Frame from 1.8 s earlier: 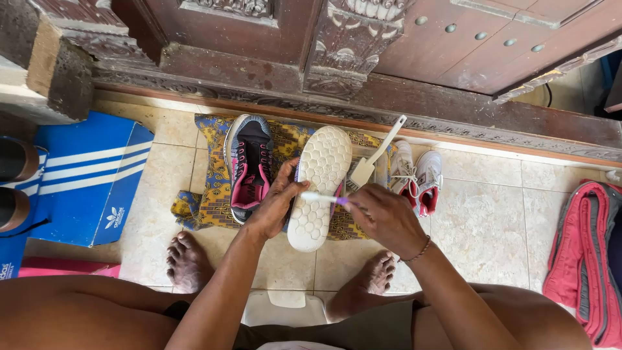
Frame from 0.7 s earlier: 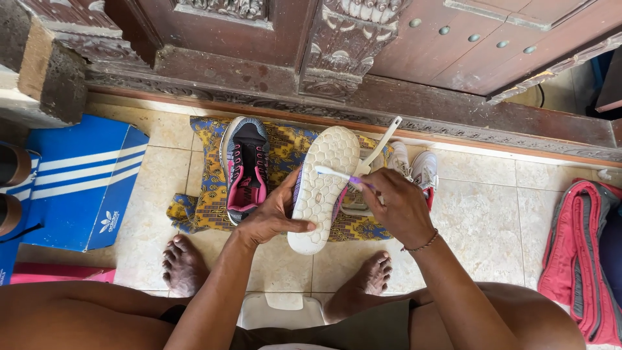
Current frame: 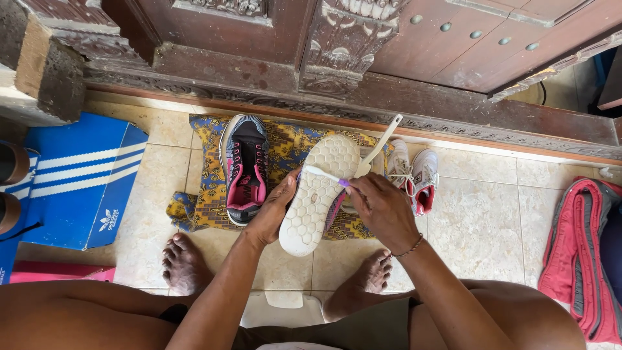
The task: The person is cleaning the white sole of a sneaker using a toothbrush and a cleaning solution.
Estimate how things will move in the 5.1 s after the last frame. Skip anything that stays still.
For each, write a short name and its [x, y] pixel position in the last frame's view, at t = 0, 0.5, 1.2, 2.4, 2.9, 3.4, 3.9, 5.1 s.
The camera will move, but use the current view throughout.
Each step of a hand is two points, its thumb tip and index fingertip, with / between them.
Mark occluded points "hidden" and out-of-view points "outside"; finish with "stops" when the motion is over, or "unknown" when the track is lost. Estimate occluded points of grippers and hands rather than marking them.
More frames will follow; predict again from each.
purple and pink sneaker with white sole: [318, 195] [310, 189] [306, 186] [302, 184] [309, 189] [310, 191] [303, 186] [298, 183]
white and purple toothbrush: [342, 182] [323, 202] [320, 225] [326, 234] [314, 227] [328, 204] [325, 227] [321, 240]
left hand: [293, 174]/[310, 164] [290, 168]/[306, 166] [297, 170]/[305, 164] [292, 167]/[300, 166] [301, 171]/[308, 170] [304, 172]/[311, 171] [293, 167]/[302, 165] [287, 162]/[297, 160]
right hand: [353, 189]/[349, 188] [334, 205]/[330, 207] [333, 224]/[330, 229] [339, 233]/[335, 236] [326, 231]/[325, 234] [338, 209]/[338, 210] [335, 230]/[337, 232] [330, 240]/[331, 241]

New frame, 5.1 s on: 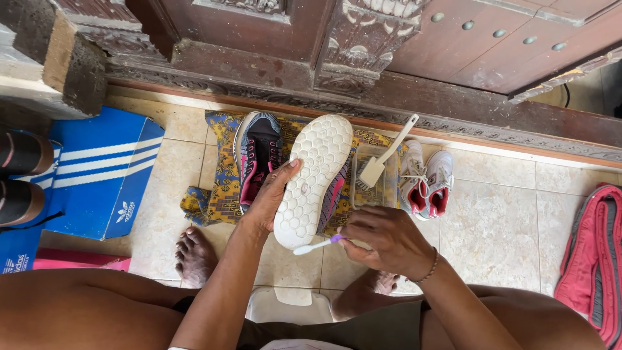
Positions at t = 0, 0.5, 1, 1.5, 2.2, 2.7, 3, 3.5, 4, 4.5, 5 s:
purple and pink sneaker with white sole: [312, 181] [317, 184] [318, 184] [321, 184] [327, 189] [329, 191] [323, 185] [323, 183] [325, 178] stops
white and purple toothbrush: [334, 239] [345, 218] [345, 222] [340, 234] [331, 227] [332, 219] [368, 211] [369, 203] [358, 205] [346, 204] [347, 201]
left hand: [301, 160]/[311, 158] [307, 166]/[318, 162] [309, 165]/[318, 161] [313, 167]/[321, 163] [320, 170]/[327, 168] [322, 170]/[329, 167] [315, 166]/[323, 164] [314, 165]/[321, 162] [313, 161]/[319, 155] stops
right hand: [343, 239]/[344, 241] [356, 222]/[356, 222] [356, 225]/[357, 224] [350, 237]/[353, 237] [339, 229]/[341, 231] [343, 221]/[341, 223] [374, 212]/[381, 213] [375, 208]/[377, 207] [366, 210]/[368, 208] [355, 208]/[354, 208] [358, 205]/[357, 205]

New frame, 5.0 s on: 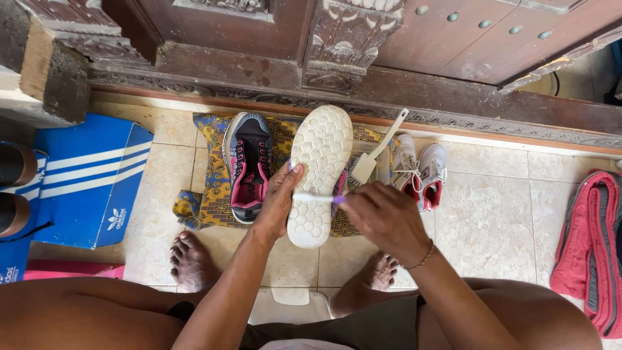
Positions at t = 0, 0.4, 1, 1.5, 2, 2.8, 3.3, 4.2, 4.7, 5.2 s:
purple and pink sneaker with white sole: [318, 176] [316, 176] [320, 182] [321, 183] [319, 184] [326, 188] [329, 190] [330, 188] [324, 193] [315, 197]
white and purple toothbrush: [337, 199] [339, 201] [367, 174] [347, 191] [359, 176] [348, 181] [378, 159] [387, 153] [392, 158] [379, 180]
left hand: [304, 163]/[311, 152] [301, 163]/[308, 150] [305, 173]/[315, 160] [306, 173]/[316, 164] [305, 171]/[313, 157] [328, 189]/[329, 174] [332, 196]/[332, 184] [328, 194]/[328, 184] [315, 190]/[320, 181] [302, 179]/[313, 176]
right hand: [349, 203]/[348, 203] [347, 204]/[349, 204] [371, 180]/[377, 176] [353, 193]/[359, 195] [371, 182]/[372, 183] [357, 189]/[359, 187] [386, 165]/[391, 169] [393, 161]/[398, 164] [398, 165]/[404, 165] [385, 186]/[388, 185]

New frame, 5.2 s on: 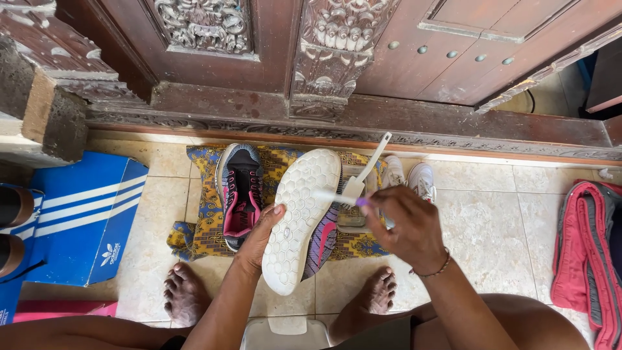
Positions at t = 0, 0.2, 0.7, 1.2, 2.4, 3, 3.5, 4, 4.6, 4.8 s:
purple and pink sneaker with white sole: [302, 221] [299, 219] [300, 228] [298, 235] [296, 226] [291, 216] [299, 224] [298, 227] [295, 225] [295, 222]
white and purple toothbrush: [360, 202] [359, 207] [371, 197] [370, 210] [353, 216] [321, 251] [327, 239] [329, 233] [360, 205] [330, 234]
left hand: [288, 204]/[300, 201] [285, 202]/[294, 198] [286, 213]/[291, 208] [283, 224]/[293, 209] [278, 210]/[298, 208] [273, 198]/[293, 199] [286, 205]/[300, 208] [284, 206]/[299, 210] [282, 206]/[296, 210] [285, 201]/[300, 206]
right hand: [365, 207]/[368, 207] [364, 211]/[368, 210] [375, 200]/[380, 197] [372, 211]/[375, 209] [360, 221]/[361, 221] [329, 251]/[329, 251] [343, 232]/[337, 239] [341, 233]/[339, 236] [368, 205]/[370, 207] [337, 234]/[339, 237]

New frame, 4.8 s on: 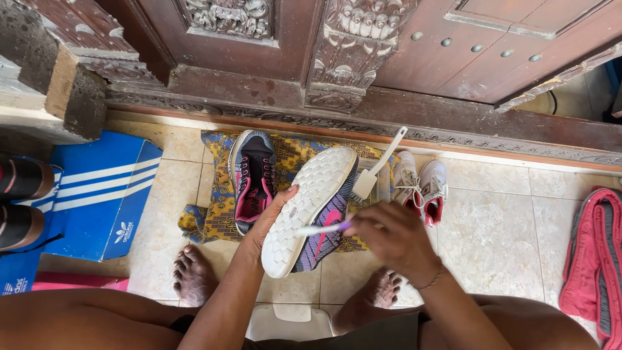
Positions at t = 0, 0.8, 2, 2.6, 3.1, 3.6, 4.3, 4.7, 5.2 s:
purple and pink sneaker with white sole: [308, 212] [309, 211] [312, 196] [315, 201] [309, 196] stops
white and purple toothbrush: [344, 226] [365, 202] [346, 211] [318, 247] [341, 228] [336, 242] [343, 248] [333, 254] [342, 246]
left hand: [299, 190]/[313, 196] [301, 189]/[316, 197] [302, 173]/[313, 174] [309, 180]/[321, 179] [299, 174]/[309, 172] [298, 173]/[309, 176] [295, 171]/[308, 172] [299, 172]/[311, 173] [300, 172]/[312, 172]
right hand: [351, 225]/[353, 229] [371, 204]/[373, 207] [352, 215]/[357, 215] [322, 250]/[324, 244] [340, 229]/[348, 228] [339, 245]/[342, 242] [342, 247]/[352, 245] [332, 253]/[339, 250] [344, 245]/[353, 244]

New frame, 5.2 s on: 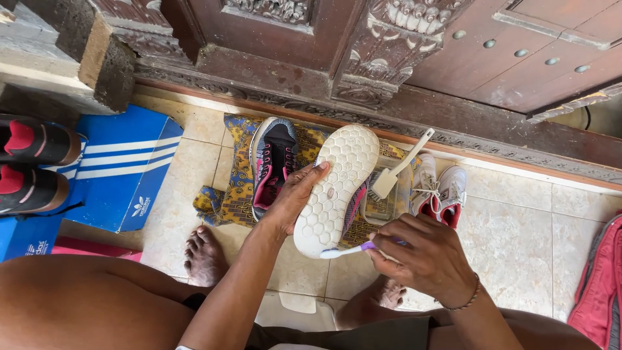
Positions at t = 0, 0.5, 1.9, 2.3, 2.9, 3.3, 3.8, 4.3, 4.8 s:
purple and pink sneaker with white sole: [334, 191] [336, 193] [343, 188] [340, 182] [342, 182] [341, 182] [343, 188] [347, 195] [348, 196]
white and purple toothbrush: [365, 246] [356, 252] [343, 240] [353, 236] [370, 222] [364, 231] [394, 200] [408, 191] [414, 186]
left hand: [328, 166]/[338, 167] [329, 168]/[336, 171] [333, 166]/[341, 162] [329, 162]/[338, 159] [334, 157]/[342, 159] [332, 158]/[341, 160] [330, 167]/[340, 162] [337, 178]/[347, 166] [338, 181]/[348, 168]
right hand: [368, 245]/[378, 245] [357, 252]/[367, 250] [343, 242]/[355, 238] [353, 238]/[361, 234] [373, 226]/[380, 225] [368, 235]/[374, 232] [400, 205]/[404, 207] [411, 195]/[419, 199] [415, 190]/[425, 192]

